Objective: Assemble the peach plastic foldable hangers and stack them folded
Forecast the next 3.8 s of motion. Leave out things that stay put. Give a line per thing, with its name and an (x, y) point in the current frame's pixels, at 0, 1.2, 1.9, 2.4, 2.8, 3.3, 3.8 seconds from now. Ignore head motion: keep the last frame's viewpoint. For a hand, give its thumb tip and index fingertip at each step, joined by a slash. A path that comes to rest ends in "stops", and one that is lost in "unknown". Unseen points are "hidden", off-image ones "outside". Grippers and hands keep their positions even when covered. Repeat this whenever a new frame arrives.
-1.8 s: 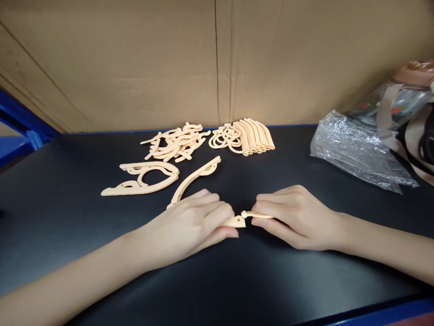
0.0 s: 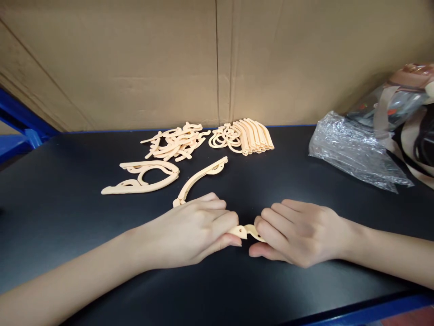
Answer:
peach foldable hanger: (189, 199) (212, 219) (210, 218) (212, 214) (217, 215) (215, 214) (230, 199)
peach hanger end clip: (258, 235) (262, 228) (255, 204) (249, 185) (251, 195) (239, 224) (255, 179)
left hand: (243, 240)/(221, 242) (227, 217)/(232, 178) (218, 195)/(223, 188) (214, 192)/(222, 188) (211, 188)/(219, 185) (201, 186)/(219, 186) (200, 188)/(221, 178)
right hand: (250, 251)/(268, 233) (264, 236)/(266, 230) (263, 230)/(258, 227) (253, 222)/(251, 194) (256, 235)/(261, 208) (263, 236)/(243, 231) (269, 194)/(245, 188)

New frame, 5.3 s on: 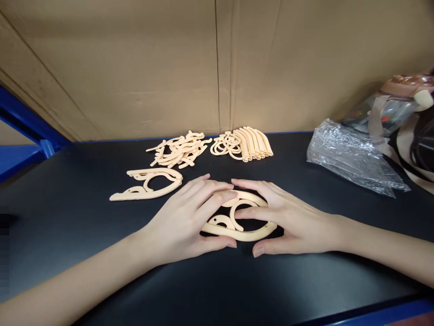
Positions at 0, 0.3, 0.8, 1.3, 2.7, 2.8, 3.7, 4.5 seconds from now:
peach foldable hanger: (234, 217) (234, 219) (234, 221) (229, 217) (238, 226) (237, 226) (144, 176) (147, 180)
left hand: (235, 243)/(236, 198) (235, 247)/(237, 198) (236, 250)/(239, 198) (234, 243)/(245, 199) (236, 246)/(253, 204) (235, 244)/(251, 205) (146, 179)/(141, 148) (142, 193)/(150, 161)
right hand: (255, 256)/(235, 220) (257, 257)/(236, 220) (256, 258)/(235, 220) (255, 250)/(232, 212) (256, 264)/(232, 226) (256, 263)/(231, 224) (256, 229)/(242, 209) (254, 230)/(242, 212)

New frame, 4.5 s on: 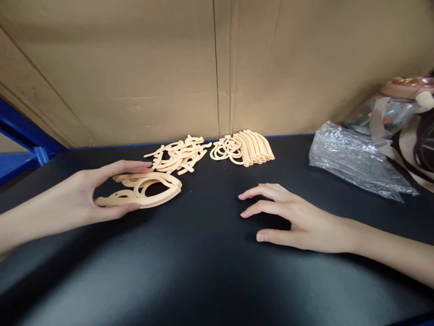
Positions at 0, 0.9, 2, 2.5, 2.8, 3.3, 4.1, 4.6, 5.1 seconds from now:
left hand: (138, 203)/(147, 168) (137, 207)/(144, 170) (134, 204)/(139, 167) (132, 205)/(136, 167) (126, 202)/(134, 167) (125, 202)/(136, 167) (127, 193)/(128, 162) (174, 163)/(165, 164) (173, 158)/(165, 158)

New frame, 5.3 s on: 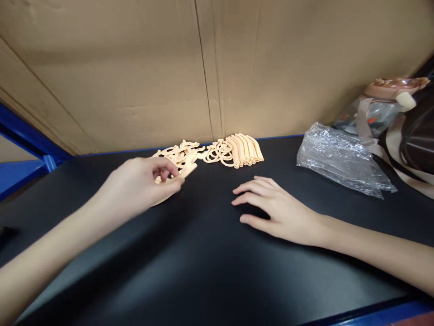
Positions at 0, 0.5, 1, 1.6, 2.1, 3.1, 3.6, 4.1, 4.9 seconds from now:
peach hanger end clip: (180, 175) (214, 218) (217, 221) stops
peach hanger end clip: hidden hidden hidden hidden (159, 157) (223, 219) (225, 226) stops
left hand: (179, 182)/(173, 183) (198, 226)/(196, 230) (209, 224)/(200, 225) (165, 153)/(167, 152) (167, 150)/(163, 155) (202, 214)/(189, 229) (215, 178)/(212, 176) (230, 163)/(226, 155) (224, 148)/(221, 150)
right hand: (244, 217)/(236, 206) (248, 199)/(243, 195) stops

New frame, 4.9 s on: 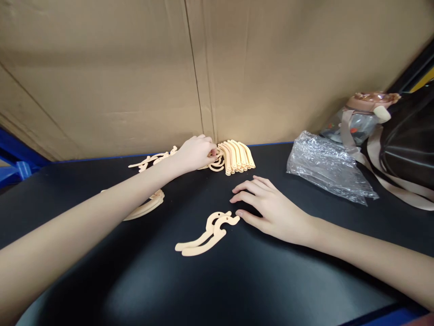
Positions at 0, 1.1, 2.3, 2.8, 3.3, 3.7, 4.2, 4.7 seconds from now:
peach hanger end clip: (205, 234) (205, 234) (205, 234) (206, 232) (212, 249) (207, 252) stops
peach hanger end clip: (214, 238) (214, 238) (214, 238) (215, 241) (225, 265) (225, 269) stops
peach hanger hook: (213, 156) (193, 204) (194, 212) (193, 216) (198, 254) (195, 248) stops
curved peach hanger arm: hidden hidden (255, 154) (257, 152) (263, 157) (248, 151) (220, 203) (218, 201)
curved peach hanger arm: hidden hidden (257, 150) (260, 149) (266, 154) (251, 148) (221, 196) (218, 195)
left hand: (216, 156)/(213, 158) (202, 229)/(203, 233) (197, 231)/(202, 226) (198, 238)/(211, 211) (205, 275)/(221, 245) (200, 254)/(213, 224) (192, 221)/(199, 216) (191, 217)/(199, 213)
right hand: (240, 212)/(232, 205) (239, 207)/(233, 200) (258, 166)/(261, 162) (266, 163)/(268, 162) (271, 162)/(272, 155) (262, 168)/(263, 154) (238, 205)/(234, 198) (237, 207)/(228, 190)

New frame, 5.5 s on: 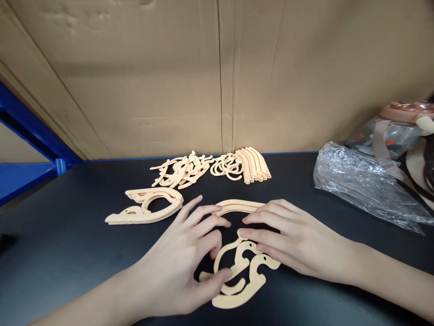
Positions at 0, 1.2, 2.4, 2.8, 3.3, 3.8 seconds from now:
peach hanger hook: (220, 258) (258, 186) (260, 185) (261, 189) (264, 191) (255, 206)
curved peach hanger arm: (239, 209) (241, 214) (237, 244) (187, 243) (209, 250) (213, 238)
left hand: (228, 267)/(213, 263) (217, 224)/(220, 222) (219, 216)/(211, 232) (213, 199)/(207, 225) (226, 251)/(216, 257) (233, 256)/(238, 247)
right hand: (258, 246)/(242, 234) (264, 227)/(262, 222) (263, 221)/(256, 216) (261, 235)/(259, 230) (262, 232)/(254, 230) (257, 251)/(249, 246)

